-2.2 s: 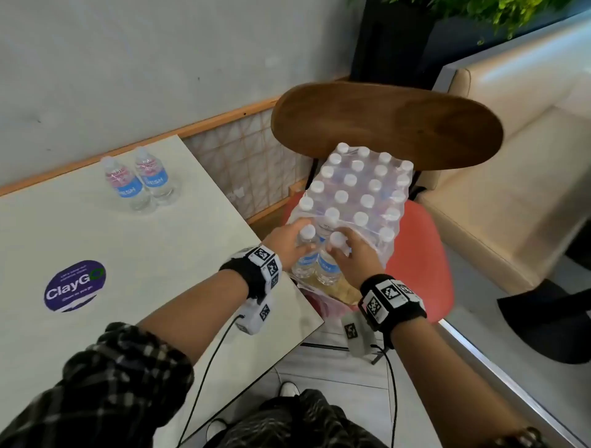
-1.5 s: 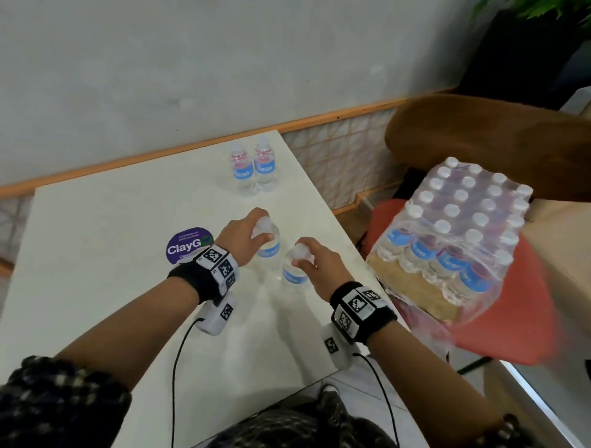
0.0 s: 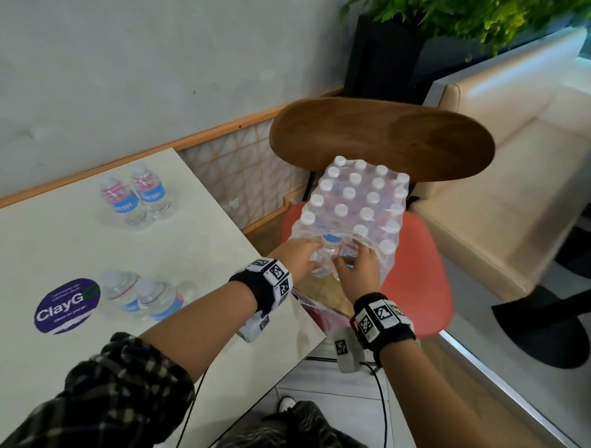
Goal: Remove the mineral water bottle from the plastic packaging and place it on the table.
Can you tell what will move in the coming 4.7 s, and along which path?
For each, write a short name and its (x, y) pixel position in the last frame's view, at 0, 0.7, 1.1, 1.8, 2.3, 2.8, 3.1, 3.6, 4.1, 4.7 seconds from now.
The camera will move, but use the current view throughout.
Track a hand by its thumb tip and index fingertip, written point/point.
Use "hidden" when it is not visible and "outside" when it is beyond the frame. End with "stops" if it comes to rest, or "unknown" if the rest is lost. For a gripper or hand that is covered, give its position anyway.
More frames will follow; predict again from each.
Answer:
small clear water bottle: (122, 290) hidden hidden (107, 290) (38, 309) outside outside stops
small clear water bottle: (162, 301) (162, 301) (162, 301) (134, 321) (54, 350) outside outside stops
small clear water bottle: (325, 254) (185, 292) (178, 284) (178, 284) (94, 305) outside outside stops
small clear water bottle: (349, 251) (341, 247) (301, 275) (187, 309) (91, 344) outside outside stops
left hand: (320, 262)/(324, 243) (183, 283)/(185, 263) (156, 314)/(137, 254) (145, 328)/(143, 301) (63, 369)/(86, 327) outside outside (196, 312)/(207, 285) (309, 275)/(319, 250) (337, 271)/(325, 246)
right hand: (338, 255)/(350, 241) (332, 250)/(359, 244) (299, 271)/(323, 247) (182, 335)/(202, 260) (105, 369)/(103, 294) (7, 404)/(20, 320) (26, 401)/(29, 325) (248, 313)/(251, 292) (359, 278)/(375, 273) (308, 275)/(313, 261)

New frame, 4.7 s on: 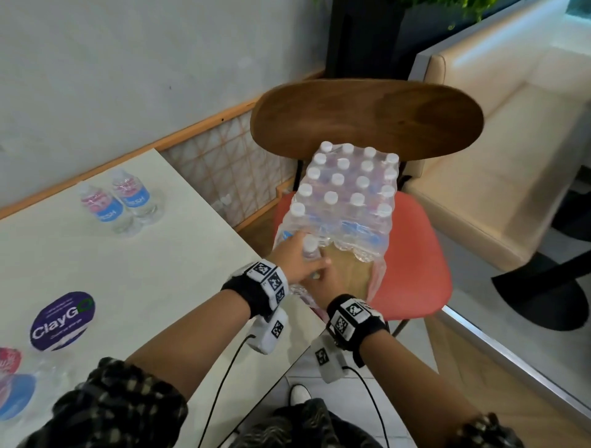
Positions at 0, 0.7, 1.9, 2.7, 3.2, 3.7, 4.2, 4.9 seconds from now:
small clear water bottle: (309, 259) (165, 322) (24, 350) stops
small clear water bottle: hidden (306, 231) (110, 367) (41, 371) stops
small clear water bottle: hidden hidden hidden (314, 241) (242, 291) (144, 308) (113, 309) (64, 311)
small clear water bottle: hidden hidden hidden hidden hidden (337, 239) (252, 275) (145, 320)
left hand: (331, 261)/(317, 237) (178, 316)/(172, 298) (115, 369)/(125, 331) (253, 286)/(255, 249) (250, 297)/(240, 275) (131, 311)/(135, 279) (156, 302)/(157, 257) (143, 310)/(149, 289)
right hand: (302, 267)/(306, 252) (289, 229)/(307, 229) (269, 250)/(278, 240) (304, 237)/(311, 240) (310, 246)/(314, 249) (338, 248)/(342, 220) (249, 262)/(255, 249) (348, 288)/(355, 258)

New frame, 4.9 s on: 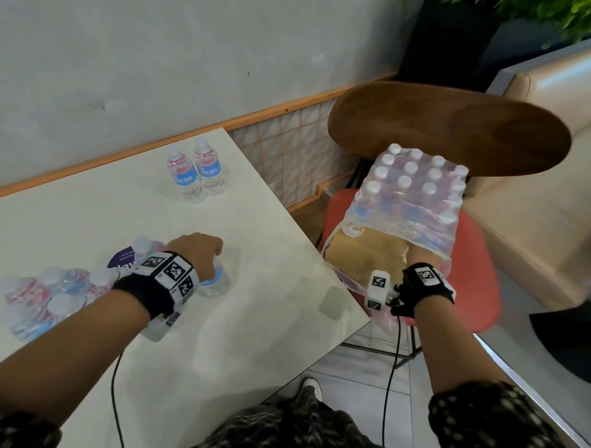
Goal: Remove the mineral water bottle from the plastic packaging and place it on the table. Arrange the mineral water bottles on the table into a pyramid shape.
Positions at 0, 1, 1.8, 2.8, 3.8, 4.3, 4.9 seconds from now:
small clear water bottle: (25, 291) (25, 291) (25, 291) (25, 291) (20, 292) (8, 295) outside
small clear water bottle: (30, 321) (30, 321) (30, 321) (30, 321) (45, 333) (28, 334) (4, 329)
small clear water bottle: (66, 282) (66, 282) (66, 282) (66, 282) (66, 282) (66, 282) outside
small clear water bottle: (69, 308) (69, 308) (69, 308) (69, 308) (69, 308) (57, 325) (29, 322)
small clear water bottle: (106, 281) (106, 281) (106, 281) (106, 281) (106, 281) (106, 281) (11, 299)
small clear water bottle: (130, 300) (130, 300) (130, 300) (130, 300) (130, 300) (97, 330) (58, 342)
small clear water bottle: (212, 277) (178, 263) stops
small clear water bottle: hidden (258, 280) hidden hidden (186, 298) (145, 284) (100, 298)
small clear water bottle: hidden hidden (376, 234) (212, 306) (141, 315) (33, 354) outside
left hand: (213, 267)/(218, 251) (276, 270)/(263, 257) (300, 280)/(304, 249) (225, 303)/(238, 272) (50, 310)/(50, 279) (50, 337)/(46, 284) (32, 337)/(12, 288)
right hand: (399, 287)/(408, 260) (307, 263)/(309, 255) (363, 225)/(372, 231) (238, 318)/(237, 272) (197, 329)/(211, 290) (131, 357)/(172, 301) (106, 364)/(141, 303)

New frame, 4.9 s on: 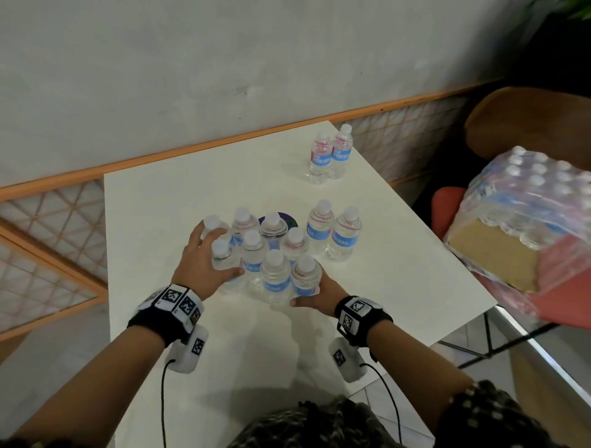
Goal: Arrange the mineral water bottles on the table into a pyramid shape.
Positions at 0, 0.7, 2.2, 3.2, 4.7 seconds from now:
small clear water bottle: (213, 231) hidden hidden (189, 255) (177, 252)
small clear water bottle: (224, 261) hidden hidden (217, 268) (202, 265)
small clear water bottle: (244, 228) (248, 221) (248, 221) (190, 223) (173, 210)
small clear water bottle: (254, 256) (235, 243) hidden (216, 239) (188, 225)
small clear water bottle: (273, 231) (275, 220) (275, 220) (229, 219) (224, 213)
small clear water bottle: (275, 275) (236, 283) hidden (243, 252) (212, 237)
small clear water bottle: (319, 226) (319, 226) (283, 274) (263, 282) (245, 290)
small clear water bottle: (344, 233) (344, 233) (302, 252) (275, 253) (234, 257)
small clear water bottle: (295, 247) (261, 249) (261, 249) (262, 225) (244, 231)
small clear water bottle: (306, 278) (272, 288) (272, 288) (230, 304) (215, 307)
left hand: (243, 271)/(226, 230) (224, 245)/(226, 205) (282, 264)/(295, 241) (219, 285)/(191, 223) (208, 279)/(171, 236)
right hand: (289, 303)/(303, 260) (311, 292)/(316, 277) (298, 277)/(303, 240) (244, 309)/(277, 246) (265, 307)/(267, 245)

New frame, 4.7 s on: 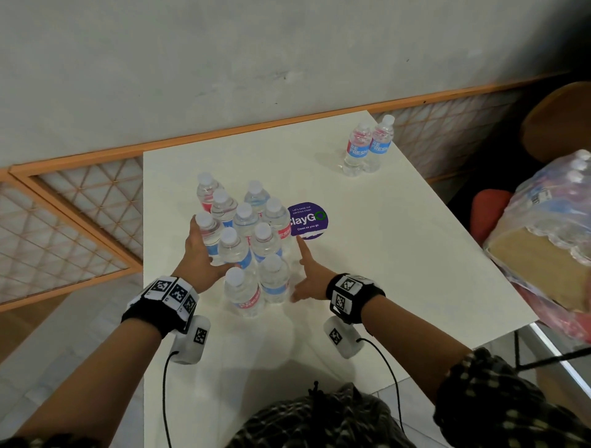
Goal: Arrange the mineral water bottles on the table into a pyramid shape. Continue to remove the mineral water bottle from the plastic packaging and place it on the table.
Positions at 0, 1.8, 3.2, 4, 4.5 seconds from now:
small clear water bottle: hidden (584, 213) (423, 214) (346, 207) (346, 207)
small clear water bottle: hidden hidden (574, 224) (502, 242) (461, 238)
left hand: (239, 263)/(205, 218) (558, 239)/(563, 217) (468, 215)/(448, 190) (516, 254)/(505, 234) (475, 244)/(464, 214)
right hand: (292, 296)/(298, 235) (563, 233)/(563, 233) (573, 246)/(573, 233) (580, 249)/(571, 251) outside

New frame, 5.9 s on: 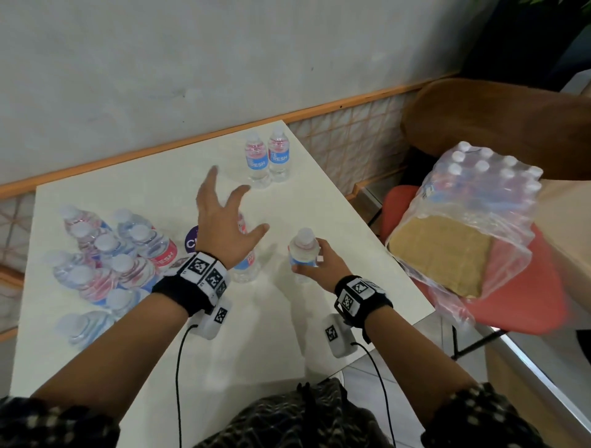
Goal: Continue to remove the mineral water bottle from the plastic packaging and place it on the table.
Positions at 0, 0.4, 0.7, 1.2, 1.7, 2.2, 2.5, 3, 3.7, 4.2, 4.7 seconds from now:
small clear water bottle: (304, 254) (284, 247) (250, 251) (218, 254) (204, 249) stops
small clear water bottle: hidden hidden hidden hidden hidden hidden (445, 189) (436, 225) (429, 226) (420, 227) (301, 223)
small clear water bottle: hidden hidden hidden hidden hidden hidden hidden hidden hidden (462, 223) (354, 250)
left hand: (267, 226)/(249, 192) (290, 241)/(289, 224) (262, 235)/(251, 227) (216, 239)/(215, 230) (391, 236)/(393, 224) (431, 224)/(428, 207) (430, 231)/(430, 223) (451, 229)/(452, 204) (443, 226)/(439, 208) (428, 226)/(424, 210) (314, 225)/(306, 209)
right hand: (293, 267)/(309, 242) (280, 269)/(295, 249) (295, 275)/(303, 258) (352, 248)/(359, 241) (465, 240)/(476, 242) (455, 217)/(459, 197) (456, 210)/(465, 194) (440, 223)/(434, 215) (483, 231)/(484, 211) (446, 229)/(444, 236) (347, 252)/(346, 238)

